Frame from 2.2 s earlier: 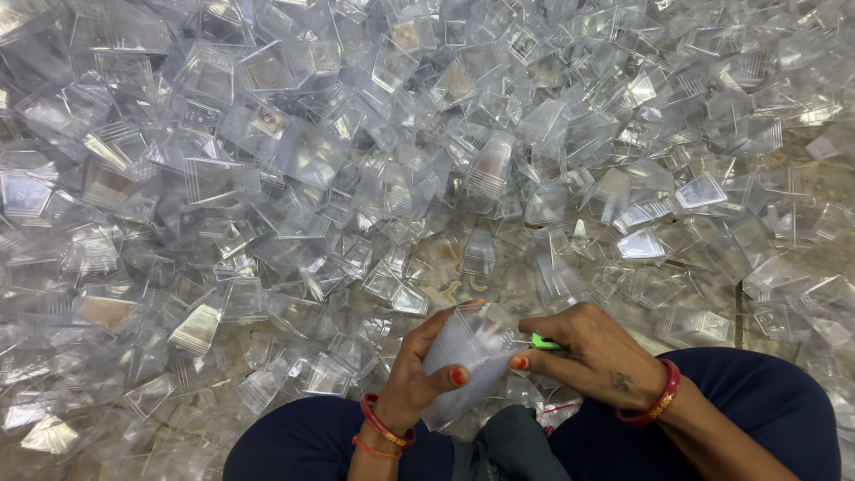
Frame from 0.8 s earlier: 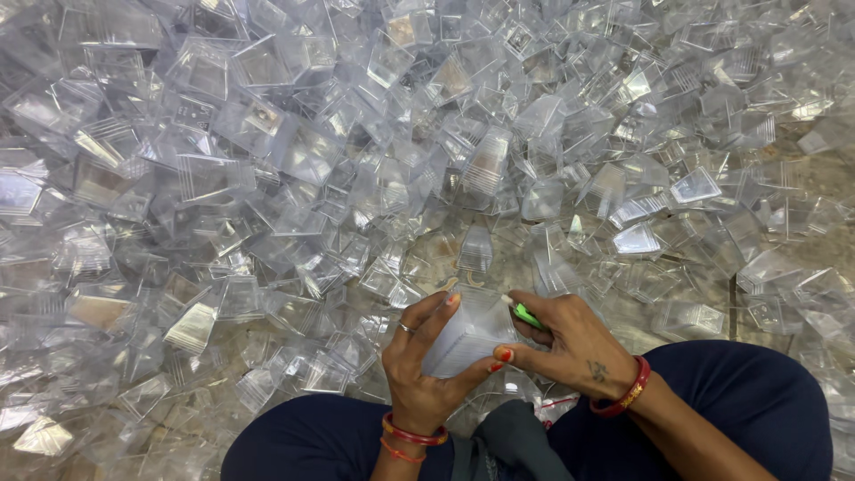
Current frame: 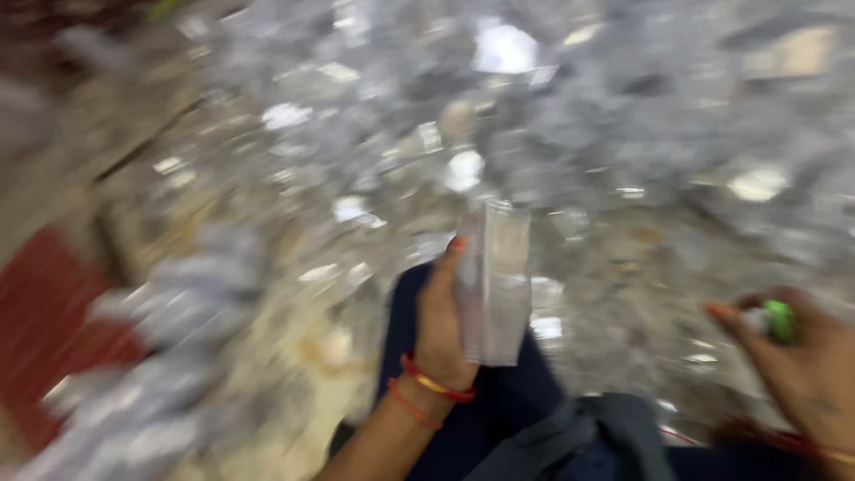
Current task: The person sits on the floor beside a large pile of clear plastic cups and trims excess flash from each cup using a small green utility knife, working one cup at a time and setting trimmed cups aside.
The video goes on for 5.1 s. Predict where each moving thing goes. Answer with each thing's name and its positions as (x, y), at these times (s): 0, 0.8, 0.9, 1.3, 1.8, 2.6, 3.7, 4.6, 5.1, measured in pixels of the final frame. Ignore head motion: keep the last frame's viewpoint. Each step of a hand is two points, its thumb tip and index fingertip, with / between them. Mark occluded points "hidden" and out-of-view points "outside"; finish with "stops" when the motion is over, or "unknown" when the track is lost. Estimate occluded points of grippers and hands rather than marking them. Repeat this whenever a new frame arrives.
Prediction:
green utility knife: (778, 321) (755, 307) (754, 313) (722, 331) (696, 336) (848, 296) (720, 311) (689, 293) (657, 322)
stack of clear plastic cups: (496, 285) (202, 327) (196, 328) (188, 318) (184, 315) hidden hidden hidden hidden
stack of clear plastic cups: hidden hidden hidden hidden hidden hidden (644, 324) (613, 295) (584, 302)
left hand: (457, 252)/(487, 231) (166, 330)/(215, 315) (146, 348)/(208, 327) (131, 331)/(164, 313) (139, 339)/(126, 348) (751, 203)/outside (648, 315)/(641, 320) (589, 253)/(626, 268) (579, 251)/(603, 278)
right hand: (726, 313)/(743, 320) (702, 300)/(712, 303) (697, 306)/(711, 310) (688, 336)/(713, 308) (684, 349)/(688, 318) (829, 295)/(828, 268) (690, 307)/(671, 294) (687, 298)/(668, 279) (604, 343)/(652, 341)

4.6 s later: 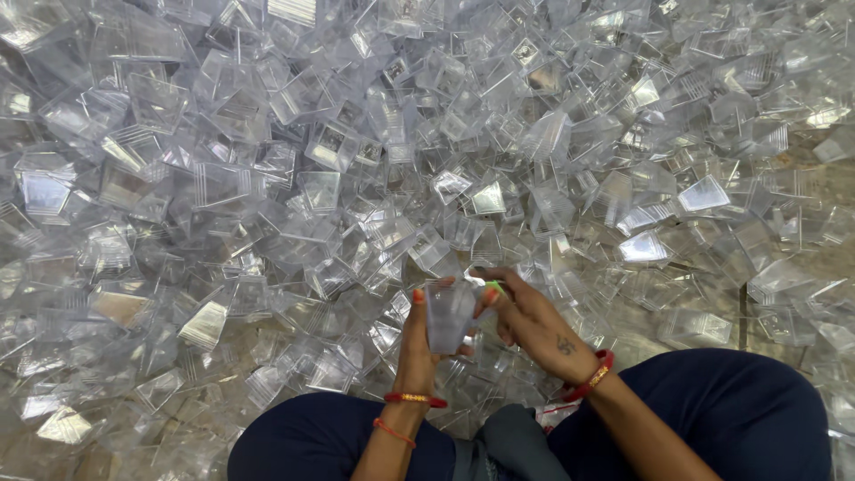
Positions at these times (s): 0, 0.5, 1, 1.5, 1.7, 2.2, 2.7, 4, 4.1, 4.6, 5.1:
green utility knife: (493, 286) (487, 320) (490, 324) (495, 320) (494, 327) (496, 323) (495, 330) (492, 240) stops
stack of clear plastic cups: (450, 315) (437, 331) (443, 332) (444, 323) (443, 319) (450, 339) (451, 342) (443, 310) stops
left hand: (411, 296)/(451, 286) (409, 294)/(442, 301) (407, 295)/(438, 292) (442, 310)/(452, 300) (439, 300)/(435, 283) (405, 299)/(467, 311) (407, 300)/(464, 319) (409, 302)/(432, 264) (411, 301)/(432, 264) stops
right hand: (491, 293)/(478, 281) (458, 364)/(495, 335) (460, 365)/(494, 341) (468, 328)/(498, 341) (469, 327)/(484, 349) (466, 357)/(505, 349) (467, 360)/(490, 353) (469, 246)/(476, 240) stops

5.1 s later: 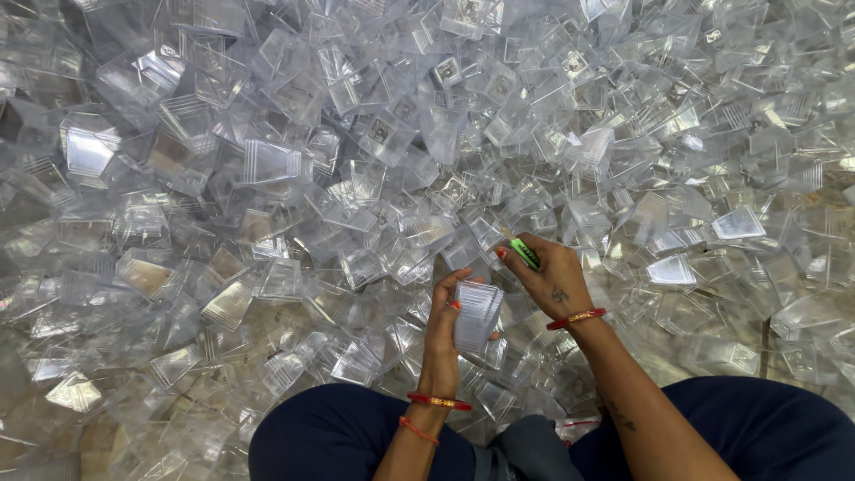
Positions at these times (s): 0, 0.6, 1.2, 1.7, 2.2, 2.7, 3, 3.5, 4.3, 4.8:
green utility knife: (524, 253) (523, 252) (523, 252) (534, 251) (519, 261) (485, 218) (540, 257) (523, 239) (510, 236) (507, 242)
left hand: (451, 299)/(468, 271) (451, 298)/(466, 272) (449, 294)/(464, 276) (453, 291)/(463, 284) (458, 292)/(470, 276) (473, 295)/(482, 292) (482, 296)/(466, 265) (477, 287)/(470, 280) (467, 278)/(464, 262) (470, 285)/(468, 269)
right hand: (502, 254)/(510, 249) (500, 252)/(508, 249) (500, 254)/(510, 245) (516, 250)/(503, 258) (497, 267)/(492, 268) (481, 231)/(486, 211) (502, 269)/(501, 261) (504, 243)/(519, 232) (492, 257)/(499, 224) (479, 262)/(489, 227)

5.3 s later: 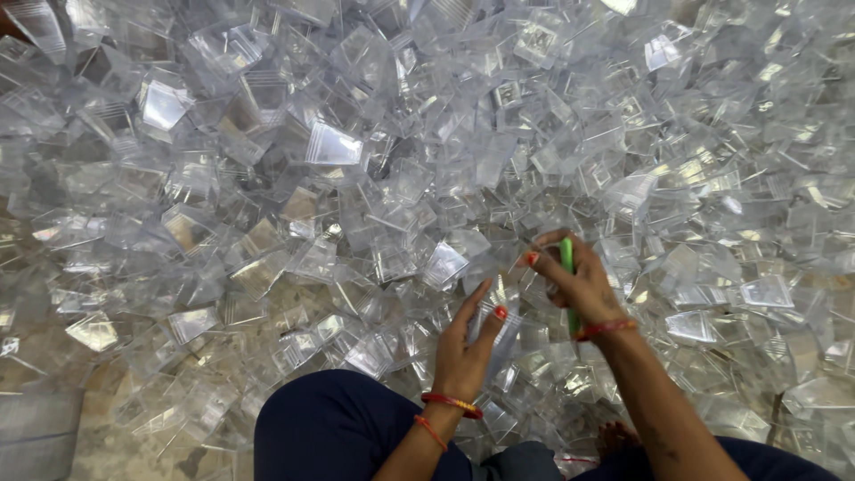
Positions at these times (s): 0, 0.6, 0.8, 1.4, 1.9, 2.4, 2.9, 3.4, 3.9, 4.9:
green utility knife: (568, 261) (542, 297) (547, 309) (558, 367) (563, 384) (548, 363) (551, 363) (550, 359) (549, 360) (554, 368)
stack of clear plastic cups: (494, 331) (482, 324) (492, 333) (508, 383) (500, 368) (504, 356) (507, 355) (500, 351) stops
left hand: (500, 312)/(488, 280) (479, 301)/(478, 270) (492, 317)/(492, 285) (498, 359)/(527, 345) (504, 367)/(515, 313) (492, 350)/(502, 305) (464, 322)/(493, 292) (486, 333)/(498, 297) (497, 342)/(498, 298) (492, 334)/(498, 298)
right hand: (532, 257)/(537, 246) (533, 283)/(507, 290) (562, 293)/(534, 308) (532, 416)/(548, 371) (531, 382)/(558, 394) (511, 382)/(540, 372) (532, 355)/(528, 370) (534, 350)/(522, 365) (517, 357)/(540, 378) (525, 358)/(542, 384)

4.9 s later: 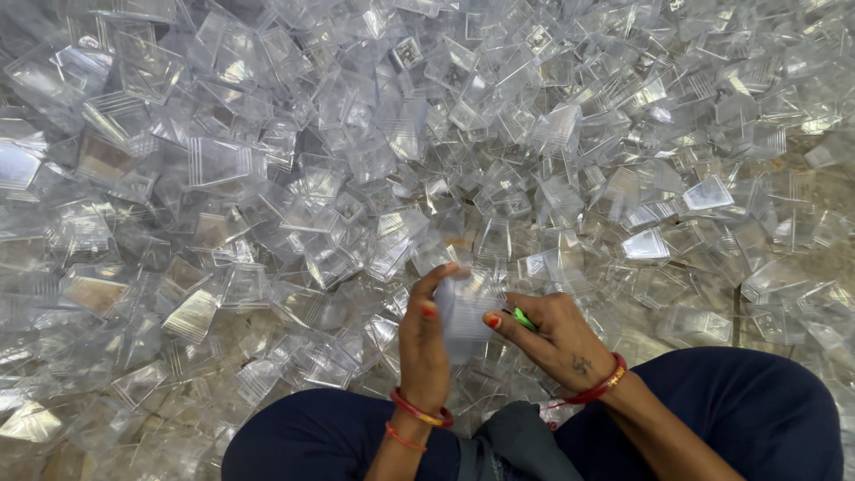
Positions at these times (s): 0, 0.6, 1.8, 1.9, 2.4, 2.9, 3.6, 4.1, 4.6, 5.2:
green utility knife: (524, 318) (517, 309) (480, 322) (476, 329) (486, 308) (472, 330) (469, 330) (469, 333) (495, 312) (472, 243)
stack of clear plastic cups: (465, 315) (464, 323) (445, 314) (445, 316) (448, 320) (441, 321) (440, 322) (440, 321) (446, 322) (397, 320)
left hand: (451, 304)/(452, 264) (449, 303)/(457, 277) (412, 300)/(429, 273) (411, 300)/(427, 274) (406, 306)/(424, 279) (407, 305)/(425, 277) (408, 305)/(424, 276) (407, 305)/(421, 277) (404, 309)/(421, 282) (355, 296)/(374, 260)
right hand: (492, 317)/(516, 336) (478, 328)/(518, 329) (488, 338)/(481, 304) (479, 344)/(476, 311) (491, 322)/(486, 298) (478, 344)/(476, 315) (475, 345)/(472, 316) (478, 345)/(474, 320) (499, 314)/(493, 297) (451, 257)/(439, 236)

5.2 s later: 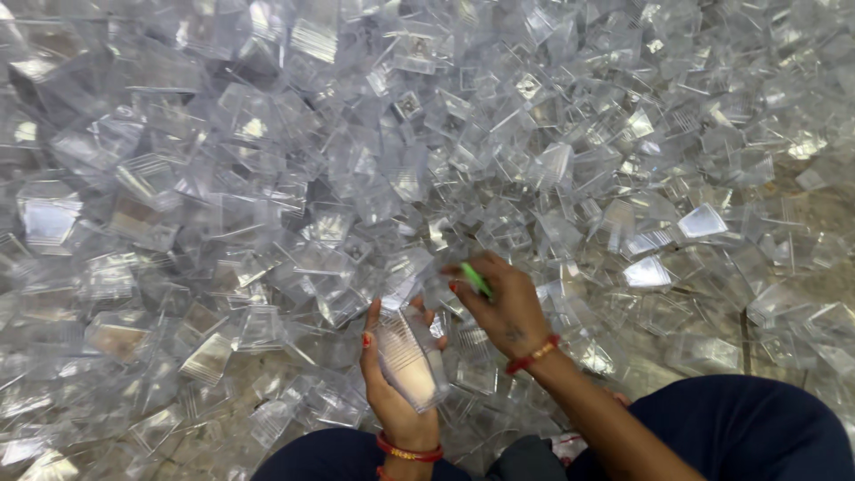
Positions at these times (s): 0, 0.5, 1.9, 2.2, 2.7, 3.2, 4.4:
green utility knife: (476, 279) (485, 249) (539, 316) (540, 317) (539, 307) (553, 305) (792, 391)
stack of clear plastic cups: (406, 358) (437, 365) (480, 396) (480, 397) (481, 395) (481, 401) (410, 379)
small clear plastic cup: hidden hidden hidden hidden hidden (496, 340) (764, 367)
left hand: (365, 336)/(382, 299) (422, 322)/(420, 300) (463, 340)/(499, 334) (464, 340)/(501, 334) (462, 337)/(502, 323) (462, 337)/(495, 336) (415, 320)/(425, 317)
right hand: (456, 294)/(443, 274) (466, 267)/(481, 255) (511, 326)/(505, 349) (511, 329)/(505, 348) (515, 308)/(492, 330) (518, 323)/(519, 334) (769, 375)/(755, 350)

